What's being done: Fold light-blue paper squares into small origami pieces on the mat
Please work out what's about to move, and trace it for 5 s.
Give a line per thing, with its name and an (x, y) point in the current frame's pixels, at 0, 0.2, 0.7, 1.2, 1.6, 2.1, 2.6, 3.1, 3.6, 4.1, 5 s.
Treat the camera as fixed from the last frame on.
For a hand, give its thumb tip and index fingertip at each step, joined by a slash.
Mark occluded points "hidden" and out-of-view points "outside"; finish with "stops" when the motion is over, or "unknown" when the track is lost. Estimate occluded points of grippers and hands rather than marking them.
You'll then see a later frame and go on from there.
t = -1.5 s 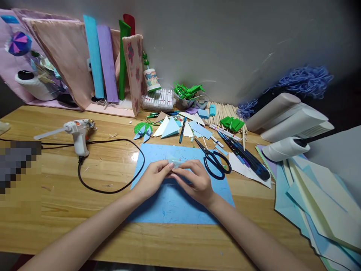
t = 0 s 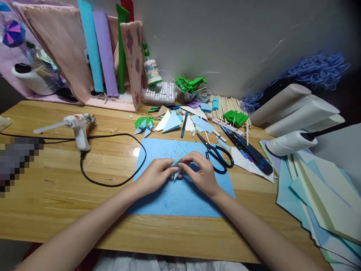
light-blue folded origami paper: (177, 168) (178, 169) (176, 165) (176, 168) (174, 164) (175, 165) (174, 166) (174, 163) (173, 166) (174, 166) (178, 159)
left hand: (180, 167)/(178, 177) (180, 165)/(178, 177) (178, 162)/(170, 174) (175, 156)/(171, 167) (180, 163)/(179, 166) (181, 163)/(180, 167) (181, 163)/(180, 167) (180, 162)/(178, 165) (178, 164)/(177, 168) (179, 163)/(179, 168) (172, 149)/(179, 155)

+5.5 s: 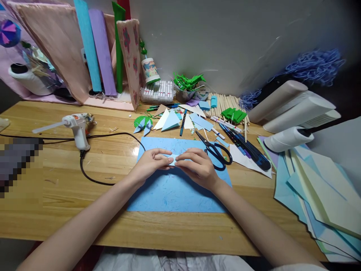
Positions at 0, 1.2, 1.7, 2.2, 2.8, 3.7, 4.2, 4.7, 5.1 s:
left hand: (176, 159)/(173, 154) (179, 160)/(174, 151) (178, 157)/(176, 156) (179, 164)/(179, 167) (178, 164)/(179, 167) (176, 161)/(178, 164) (179, 159)/(179, 162) (178, 163)/(175, 156) (180, 166)/(175, 155)
right hand: (181, 166)/(175, 166) (179, 159)/(180, 161) (183, 154)/(179, 159) (180, 161)/(178, 161) (181, 163)/(177, 163) (180, 160)/(180, 163) (182, 165)/(177, 163) (180, 166)/(176, 165) (180, 161)/(181, 162)

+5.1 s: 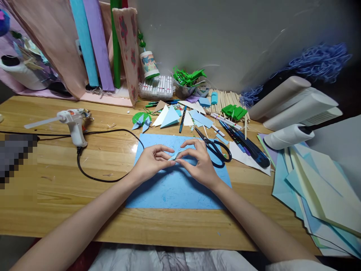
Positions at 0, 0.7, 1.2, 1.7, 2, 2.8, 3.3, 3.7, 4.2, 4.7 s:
left hand: (179, 163)/(174, 152) (178, 161)/(170, 151) (178, 157)/(169, 151) (179, 159)/(171, 151) (178, 159)/(170, 153) (176, 155)/(173, 158) (175, 156)/(173, 157) (176, 156)/(174, 161) (177, 156)/(173, 162) (173, 157)/(173, 161)
right hand: (178, 159)/(179, 159) (179, 155)/(181, 158) (176, 155)/(180, 159) (179, 150)/(181, 159) (175, 154)/(180, 160) (177, 154)/(179, 156) (179, 153)/(179, 153) (179, 158)/(176, 159) stops

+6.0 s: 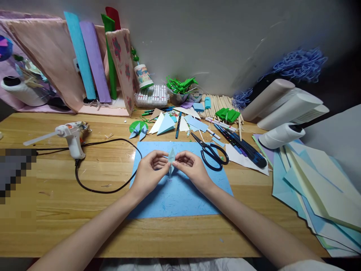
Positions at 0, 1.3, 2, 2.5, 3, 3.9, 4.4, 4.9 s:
left hand: (173, 164)/(169, 157) (174, 163)/(171, 161) (174, 164)/(171, 162) (175, 166)/(167, 161) (174, 163)/(173, 162) (175, 164)/(179, 167) (170, 160)/(177, 165) (175, 165)/(172, 165)
right hand: (172, 163)/(176, 159) (174, 163)/(174, 160) (178, 165)/(176, 166) (173, 165)/(175, 163) (172, 167)/(179, 165) (177, 164)/(171, 162) (180, 169)/(168, 162) (175, 163)/(174, 162)

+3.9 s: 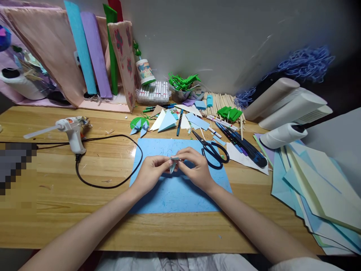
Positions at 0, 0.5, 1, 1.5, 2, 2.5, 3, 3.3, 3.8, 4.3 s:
light-blue folded origami paper: (173, 164) (171, 165) (173, 160) (176, 165) (176, 162) (174, 161) (171, 166) (171, 171) (168, 168) (173, 160)
left hand: (176, 161)/(179, 164) (171, 157)/(178, 162) (176, 162)/(172, 162) (178, 165)/(177, 167) (176, 163)/(173, 161) (175, 163)/(174, 160) (173, 160)/(168, 159) (176, 165)/(168, 159) (173, 161)/(165, 154) (178, 162)/(171, 154)
right hand: (178, 162)/(172, 159) (180, 166)/(169, 159) (176, 160)/(175, 159) (177, 166)/(173, 160) (178, 162)/(177, 161) (176, 162)/(176, 162) (174, 161)/(175, 163) (173, 164)/(173, 167) (171, 176)/(168, 167) (178, 164)/(176, 165)

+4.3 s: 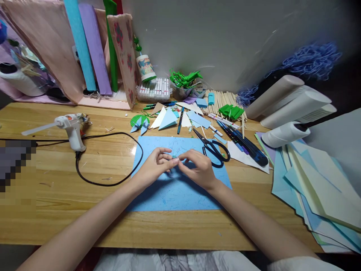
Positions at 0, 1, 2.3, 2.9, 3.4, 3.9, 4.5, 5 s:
light-blue folded origami paper: (174, 158) (173, 159) (175, 157) (172, 161) (177, 157) (175, 165) stops
left hand: (179, 160)/(172, 152) (171, 157)/(171, 163) (174, 157)/(175, 160) (172, 160)/(170, 162) (173, 155)/(170, 163) (178, 165)/(181, 164) (177, 160)/(174, 160) (176, 161)/(171, 165)
right hand: (179, 162)/(176, 163) (178, 162)/(173, 163) (181, 154)/(183, 159) (175, 162)/(182, 164) (183, 153)/(183, 158) (178, 153)/(179, 162) (179, 160)/(178, 162) (177, 161)/(178, 164)

